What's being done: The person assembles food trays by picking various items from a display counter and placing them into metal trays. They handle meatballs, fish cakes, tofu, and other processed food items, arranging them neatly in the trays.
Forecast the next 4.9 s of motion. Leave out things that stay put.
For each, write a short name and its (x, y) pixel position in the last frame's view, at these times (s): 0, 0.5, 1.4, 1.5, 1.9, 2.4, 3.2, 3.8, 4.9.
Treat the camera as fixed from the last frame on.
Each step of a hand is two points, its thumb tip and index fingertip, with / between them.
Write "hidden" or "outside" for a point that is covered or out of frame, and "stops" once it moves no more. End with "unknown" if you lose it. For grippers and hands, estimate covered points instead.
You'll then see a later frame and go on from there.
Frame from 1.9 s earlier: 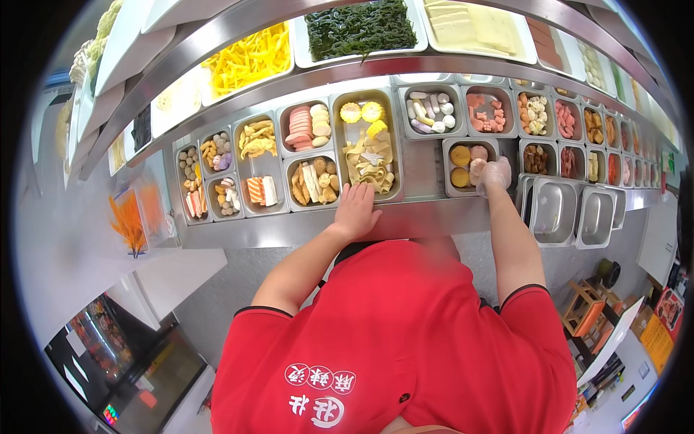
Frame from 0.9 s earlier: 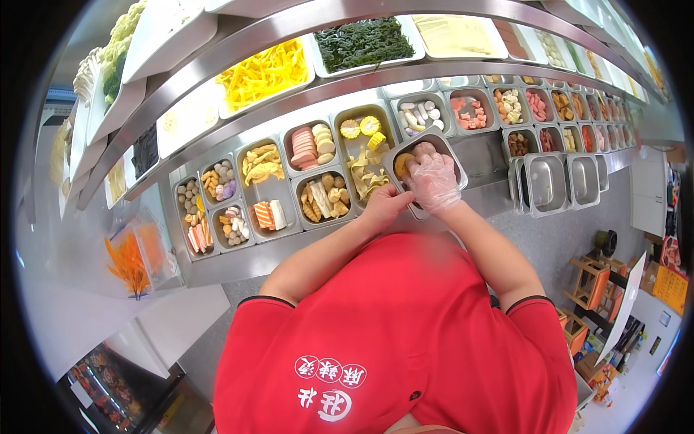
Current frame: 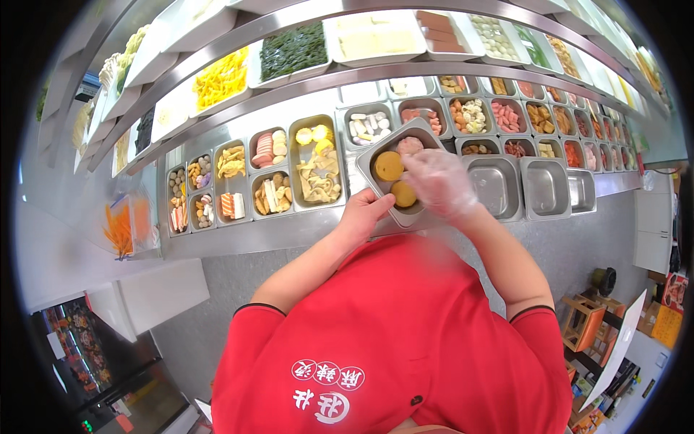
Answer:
steel tray with round patties: (406, 171) (423, 170) (426, 166) (426, 165) (428, 166) (444, 171) (426, 174) (429, 184) (429, 192)
pink meat patties: (411, 148) (424, 148) (429, 143) (428, 142) (437, 153) (448, 147) (434, 159) (440, 170) (443, 193)
golden round patty: (403, 193) (420, 200) (424, 193) (424, 192) (426, 189) (425, 191) (424, 195) (428, 207) (427, 215)
left hand: (391, 197)/(392, 198) (407, 203)/(412, 201) (411, 197)/(412, 203) (411, 196)/(412, 202) (417, 195)/(414, 205) (430, 207)/(423, 218) (411, 203)/(412, 206) (414, 211)/(418, 210) (414, 214)/(420, 209)
right hand: (409, 173)/(409, 164) (432, 186)/(433, 181) (413, 184)/(415, 182) (416, 181)/(418, 180) (472, 177)/(479, 180) (429, 188)/(434, 182) (497, 179)/(493, 157) (455, 177)/(441, 159) (454, 194)/(439, 176)

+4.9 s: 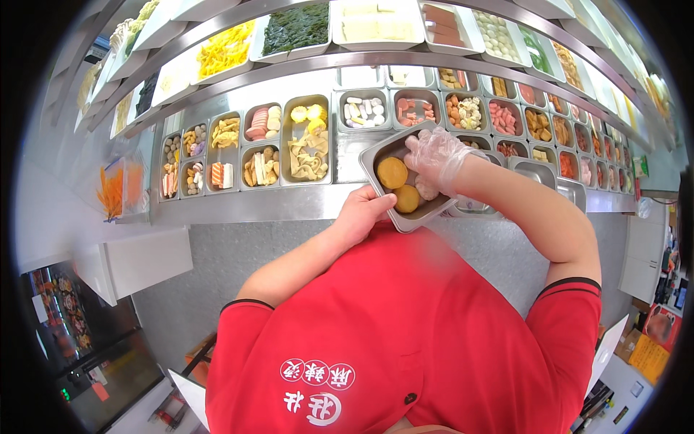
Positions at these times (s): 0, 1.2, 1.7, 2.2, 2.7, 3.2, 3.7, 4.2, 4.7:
steel tray with round patties: (410, 176) (417, 185) (408, 184) (409, 189) (409, 193) (401, 193) (398, 186) (392, 186) (388, 169)
pink meat patties: (424, 179) (429, 201) (416, 179) (417, 177) (416, 183) (406, 175) (402, 162) (402, 154) (385, 143)
golden round patty: (406, 199) (403, 207) (401, 208) (401, 213) (402, 216) (398, 215) (391, 210) (371, 182) (362, 170)
left hand: (393, 196)/(399, 192) (392, 198)/(401, 193) (386, 201)/(394, 195) (387, 204)/(394, 198) (386, 206)/(393, 201) (382, 206)/(388, 203) (377, 204)/(382, 201) (373, 206)/(378, 202) (368, 194)/(379, 188)
right hand: (435, 181)/(422, 162) (441, 215)/(439, 202) (419, 179)/(410, 166) (419, 179)/(419, 169) (416, 179)/(397, 155) (406, 192)/(403, 166) (393, 215)/(403, 208) (388, 178)/(399, 168) (423, 165)/(427, 167)

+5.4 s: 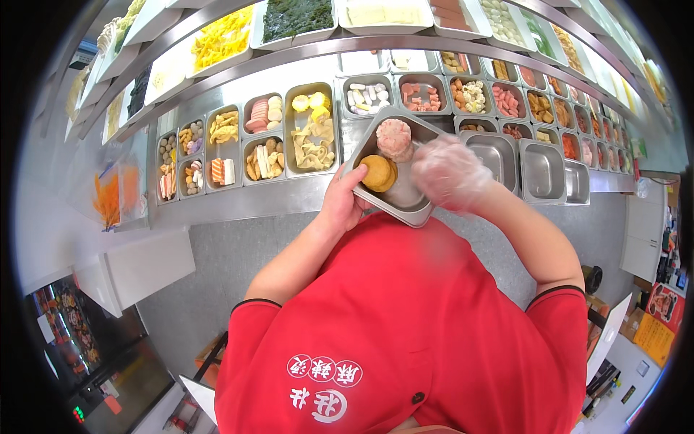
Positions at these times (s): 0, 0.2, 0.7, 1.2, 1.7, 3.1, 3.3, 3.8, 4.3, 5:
steel tray with round patties: (400, 165) (395, 164) (377, 159) (425, 125) (519, 141) (528, 141) (527, 139) (543, 146) (541, 155) (474, 149)
pink meat patties: (395, 139) (389, 138) (372, 135) (423, 100) hidden (532, 144) (531, 143) (546, 148) (517, 134) (469, 115)
golden round patty: (375, 170) (368, 170) (353, 166) hidden hidden hidden hidden hidden hidden hidden
left hand: (364, 167)/(372, 156) (355, 164)/(363, 155) (340, 158)/(349, 151) (396, 134)/(393, 116) (527, 177)/(514, 129) (531, 174)/(522, 131) (536, 176)/(523, 128) (548, 192)/(550, 139) (546, 191)/(544, 147) (435, 160)/(432, 141)
right hand: (434, 181)/(435, 174) (422, 187)/(415, 183) (399, 185)/(402, 184) (397, 115)/(436, 85) (525, 138)/(522, 122) (527, 141)/(527, 128) (527, 139)/(521, 125) (543, 146)/(529, 132) (539, 154)/(536, 141) (473, 143)/(495, 113)

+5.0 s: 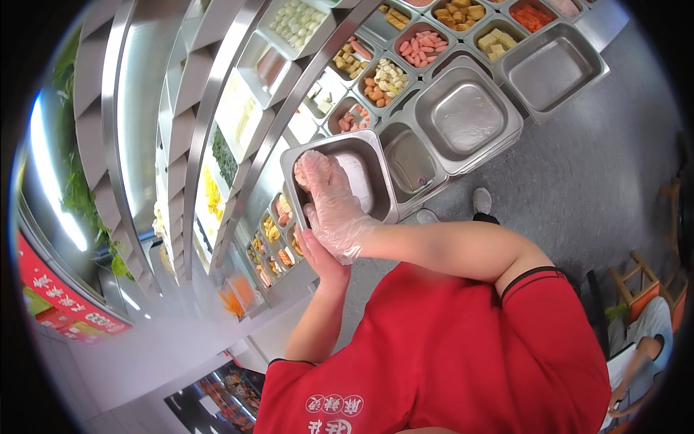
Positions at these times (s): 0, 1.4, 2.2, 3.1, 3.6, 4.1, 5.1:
steel tray with round patties: (342, 184) (384, 165) (324, 219) (328, 228) (324, 223) (324, 223) (315, 213)
steel fish cake tray: (320, 157) (320, 157) (320, 157) (329, 157) (333, 158) (352, 172) (351, 180)
pink meat patties: (306, 173) hidden (313, 208) (319, 221) (315, 214) (314, 213) (307, 202)
handful of purple, yellow and white rice cake sticks: hidden hidden (282, 185) hidden hidden (344, 176) (299, 235)
handful of white fish balls: (325, 150) (325, 150) (325, 150) hidden hidden (354, 162) (316, 193)
left hand: (308, 227)/(310, 207) (437, 180)/(386, 154) (303, 234)/(314, 223) (313, 247)/(323, 236) (309, 242)/(317, 230) (305, 240)/(316, 228) (305, 231)/(308, 218)
right hand: (310, 202)/(312, 154) (416, 170)/(404, 126) (298, 220)/(302, 198) (329, 173)/(324, 161) (332, 175)/(328, 164) (347, 185)/(347, 179) (308, 235)/(302, 229)

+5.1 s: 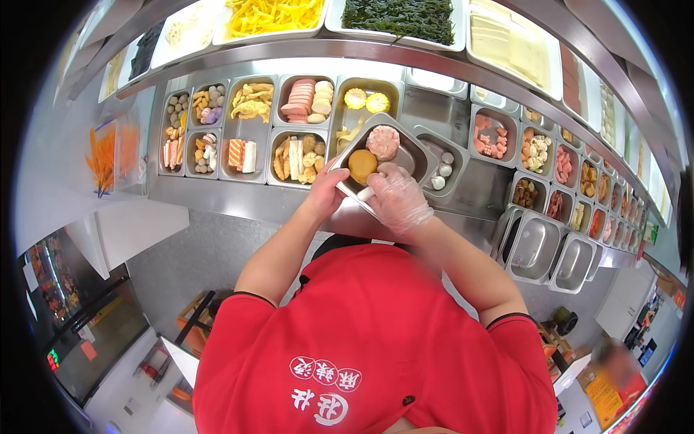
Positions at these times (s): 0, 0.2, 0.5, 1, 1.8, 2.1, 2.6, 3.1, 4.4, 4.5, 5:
steel tray with round patties: (382, 165) (377, 168) (361, 166) (348, 172) (353, 169) (354, 166) (368, 164) (350, 162) (356, 157) stops
pink meat patties: (383, 142) (380, 146) (358, 141) (341, 148) (348, 146) (349, 143) (366, 141) (343, 138) (353, 133) stops
golden round patty: (362, 164) (358, 168) (340, 166) (327, 174) (333, 171) (333, 168) (347, 165) (327, 164) (335, 159) stops
handful of purple, yellow and white rice cake sticks: (371, 190) (369, 191) (366, 184) (353, 190) (357, 186) (358, 184) (357, 183) (356, 181) (362, 178) stops
pair of white rice cake sticks: hidden hidden hidden hidden hidden (421, 163) (355, 191) (353, 183) (359, 179) stops
handful of white fish balls: (445, 168) (445, 168) (445, 168) (445, 168) (445, 168) (445, 168) (445, 168) (445, 168) (436, 182) (435, 181) (441, 170)
left hand: (347, 171)/(354, 154) (342, 176)/(350, 153) (324, 175)/(331, 152) (312, 185)/(316, 162) (317, 179)/(322, 159) (317, 177)/(322, 157) (331, 174)/(337, 151) (312, 177)/(315, 153) (317, 170)/(323, 147) (320, 169)/(325, 147) (324, 169)/(329, 147)
right hand: (374, 195)/(373, 182) (369, 206)/(367, 192) (444, 151)/(441, 141) (422, 163)/(422, 157) (421, 173)/(414, 167) (429, 164)/(424, 155) (374, 195)/(358, 192) (449, 171)/(447, 155) (434, 193)/(430, 182) (434, 190)/(430, 181) (438, 161)/(436, 149)

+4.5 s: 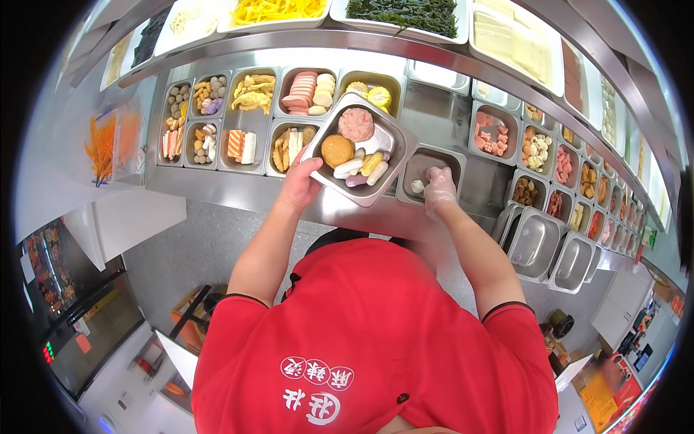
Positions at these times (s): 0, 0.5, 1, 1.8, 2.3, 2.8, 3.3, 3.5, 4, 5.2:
steel tray with round patties: (359, 149) (361, 152) (364, 157) (356, 164) (363, 165) (342, 163) (404, 149) (431, 158) (421, 169) (441, 169)
steel fish cake tray: (433, 175) (433, 175) (433, 175) (433, 175) (433, 175) (434, 176) (536, 211) (545, 241) (551, 255) (526, 224)
pink meat patties: (357, 124) (358, 126) (363, 133) (353, 141) (363, 142) (338, 137) (418, 131) (448, 145) (437, 162) hidden
golden round patty: (337, 149) (339, 151) (345, 158) (336, 165) (344, 165) (321, 162) (389, 137) (421, 143) (414, 154) (438, 156)
handful of purple, yellow and white rice cake sticks: (364, 169) (366, 172) (367, 179) (360, 184) (367, 187) (345, 182) (398, 167) (421, 172) (409, 178) hidden
pair of white rice cake sticks: (361, 170) (362, 173) (366, 179) (359, 183) (367, 186) (344, 181) (396, 166) (420, 172) (409, 178) hidden
handful of white fish balls: (435, 176) (438, 160) (379, 152) (373, 158) (385, 159) (368, 155) (436, 161) (460, 175) (449, 185) hidden
white pointed fish ball: (418, 186) (418, 186) (418, 186) (408, 147) (372, 166) (349, 160) (414, 154) (441, 164) (429, 174) hidden
left hand: (320, 160)/(325, 138) (323, 160)/(330, 138) (328, 166)/(335, 144) (322, 174)/(327, 155) (330, 174)/(337, 153) (309, 167)/(313, 157) (378, 133)/(374, 130) (410, 137)/(412, 129) (405, 140)/(410, 139) (477, 178)/(480, 171)
right hand: (434, 186)/(429, 177) (439, 155)/(437, 143) (417, 148)/(416, 136) (406, 157)/(414, 145) (415, 164)/(420, 155) (455, 180)/(459, 181) (548, 222)/(548, 223) (554, 255)/(557, 246) (550, 275)/(554, 266) (522, 241)/(527, 239)

